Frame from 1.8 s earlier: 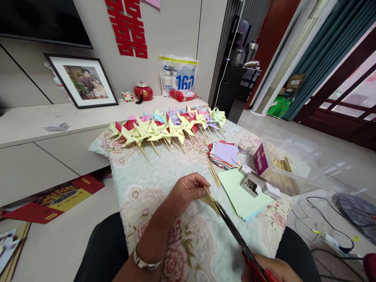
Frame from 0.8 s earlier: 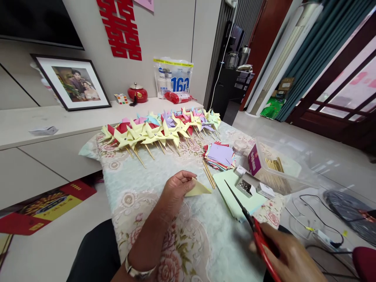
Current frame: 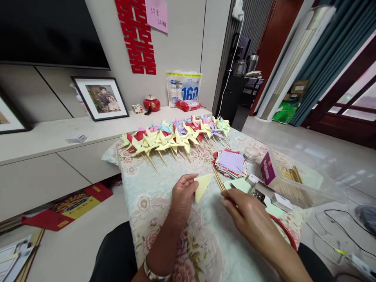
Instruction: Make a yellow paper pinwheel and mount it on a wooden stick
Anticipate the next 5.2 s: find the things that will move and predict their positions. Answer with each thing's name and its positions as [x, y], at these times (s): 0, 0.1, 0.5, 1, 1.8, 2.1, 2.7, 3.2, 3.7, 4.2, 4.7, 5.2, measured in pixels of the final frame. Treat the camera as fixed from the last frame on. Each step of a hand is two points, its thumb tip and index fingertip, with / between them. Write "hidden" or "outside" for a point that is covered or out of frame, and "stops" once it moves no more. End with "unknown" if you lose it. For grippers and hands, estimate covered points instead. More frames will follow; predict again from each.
yellow pinwheel paper: [202, 186] [199, 184] [198, 183] [202, 183] [197, 180] [199, 183] [204, 189] [203, 191] [212, 187] [210, 187] [208, 181] [203, 188]
red-handled scissors: [278, 224] [262, 218] stops
left hand: [201, 181]/[196, 177] [198, 180]/[194, 177] [195, 177]/[192, 178] [195, 179]/[198, 178] [195, 177]/[194, 182] [197, 179]/[196, 185] [201, 183]/[199, 190] [201, 183]/[198, 190] [207, 188]/[204, 179] [215, 199]/[211, 180] [205, 186]/[206, 181] [205, 186]/[202, 181]
right hand: [227, 200]/[223, 203] [211, 189]/[208, 193] [202, 183]/[201, 182] [204, 180]/[202, 180] [203, 183]/[201, 182] [210, 175]/[205, 177] [212, 177]/[208, 176] [206, 182]/[204, 177] [212, 186]/[209, 174] [210, 188]/[209, 174] [208, 186]/[208, 173] [207, 187]/[204, 175]

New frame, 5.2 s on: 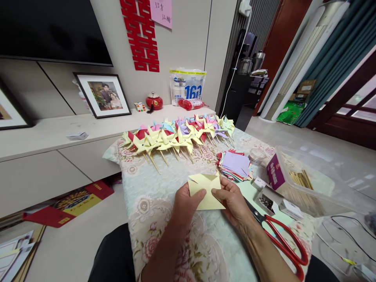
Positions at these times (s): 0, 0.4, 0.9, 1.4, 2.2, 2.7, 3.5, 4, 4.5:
yellow pinwheel paper: [207, 192] [207, 194] [208, 196] [200, 186] [206, 193] [200, 182] [204, 192] [190, 181] [189, 180]
left hand: [209, 190]/[206, 183] [210, 191]/[206, 183] [210, 192]/[206, 184] [201, 183]/[197, 177] [202, 187]/[201, 181] [197, 182]/[192, 177] [209, 189]/[208, 185] [195, 181]/[193, 176] [193, 181]/[192, 177]
right hand: [211, 191]/[208, 178] [209, 190]/[207, 178] [209, 189]/[209, 178] [205, 195]/[203, 182] [216, 182]/[217, 171] [208, 189]/[207, 178] [211, 186]/[217, 167] [207, 197]/[202, 192] [201, 201]/[194, 195]

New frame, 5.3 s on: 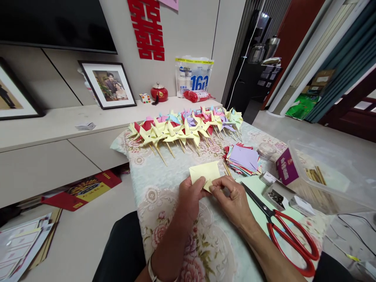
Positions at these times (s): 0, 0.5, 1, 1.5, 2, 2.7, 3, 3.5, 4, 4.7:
yellow pinwheel paper: [205, 175] [206, 174] [206, 175] [206, 175] [205, 175] [205, 175] [215, 187] [209, 200] [214, 202] [217, 186]
left hand: [209, 177]/[209, 173] [210, 178]/[211, 173] [211, 181]/[214, 175] [213, 185]/[214, 179] [213, 183]/[213, 178] [213, 181]/[213, 174] [214, 189]/[218, 184] [205, 199]/[208, 199] [209, 200]/[213, 200] [220, 188]/[217, 186]
right hand: [212, 186]/[212, 192] [215, 185]/[215, 189] [214, 188]/[213, 193] [215, 187]/[213, 193] [214, 187]/[212, 191] [214, 186]/[215, 189] [224, 177]/[228, 161] [217, 187]/[222, 160] [213, 200]/[212, 168] [218, 186]/[222, 162]

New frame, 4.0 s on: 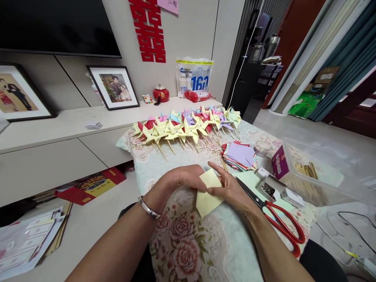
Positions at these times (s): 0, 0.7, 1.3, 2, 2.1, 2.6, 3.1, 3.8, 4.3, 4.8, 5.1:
yellow pinwheel paper: [209, 193] [212, 179] [203, 172] [200, 169] [200, 168] [204, 169] [206, 170] [206, 170] [205, 169] [207, 184] [207, 194]
left hand: [204, 191]/[208, 190] [215, 180]/[212, 179] [204, 173]/[203, 174] [204, 172]/[202, 177] [205, 173]/[203, 177] [207, 178]/[208, 177] [209, 178]/[210, 176] [208, 179]/[209, 175] [207, 178]/[205, 178] [204, 186]/[205, 186] [200, 193]/[200, 194]
right hand: [208, 190]/[208, 163] [213, 178]/[218, 158] [216, 176]/[216, 165] [206, 183]/[205, 186] [208, 182]/[207, 186] [213, 179]/[213, 185] [214, 180]/[214, 184] [214, 180]/[214, 186] [213, 178]/[214, 184] [218, 171]/[215, 160] [209, 187]/[208, 165]

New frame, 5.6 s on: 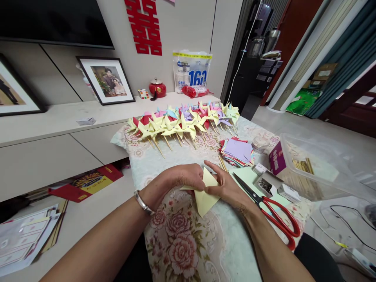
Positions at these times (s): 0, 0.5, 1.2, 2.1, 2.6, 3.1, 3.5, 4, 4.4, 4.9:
yellow pinwheel paper: [206, 193] [212, 176] [210, 175] [197, 165] [201, 166] [204, 168] [203, 169] [203, 170] [203, 170] [205, 182]
left hand: [200, 190]/[199, 191] [202, 159]/[203, 163] [212, 177]/[209, 177] [199, 168]/[196, 173] [203, 171]/[203, 173] [206, 175]/[208, 175] [207, 175]/[207, 174] [207, 176]/[205, 176] [205, 176]/[203, 179] [201, 183]/[203, 185]
right hand: [206, 191]/[203, 162] [213, 176]/[218, 153] [211, 175]/[216, 154] [202, 184]/[199, 186] [207, 177]/[209, 182] [209, 177]/[211, 182] [209, 177]/[212, 183] [209, 178]/[211, 183] [208, 178]/[210, 183] [212, 172]/[212, 155]

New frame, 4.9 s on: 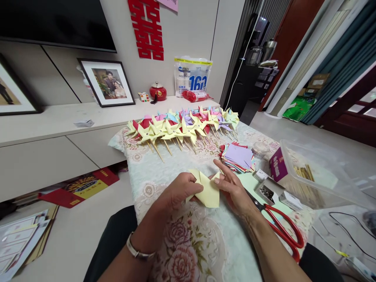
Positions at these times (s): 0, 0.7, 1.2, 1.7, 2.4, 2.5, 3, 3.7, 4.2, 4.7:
yellow pinwheel paper: [206, 189] [207, 198] [211, 183] [211, 181] [196, 174] [195, 174] [198, 173] [205, 175] stops
left hand: [202, 190]/[204, 192] [201, 198]/[198, 195] [204, 167]/[204, 169] [214, 184]/[214, 181] [198, 173]/[198, 177] [197, 173]/[197, 177] [201, 177]/[201, 179] [206, 181]/[204, 185] stops
right hand: [213, 179]/[213, 161] [209, 197]/[206, 166] [214, 185]/[218, 159] [213, 184]/[217, 160] [212, 184]/[205, 178] [210, 187]/[201, 184] [205, 187]/[203, 190] [211, 181]/[211, 188] stops

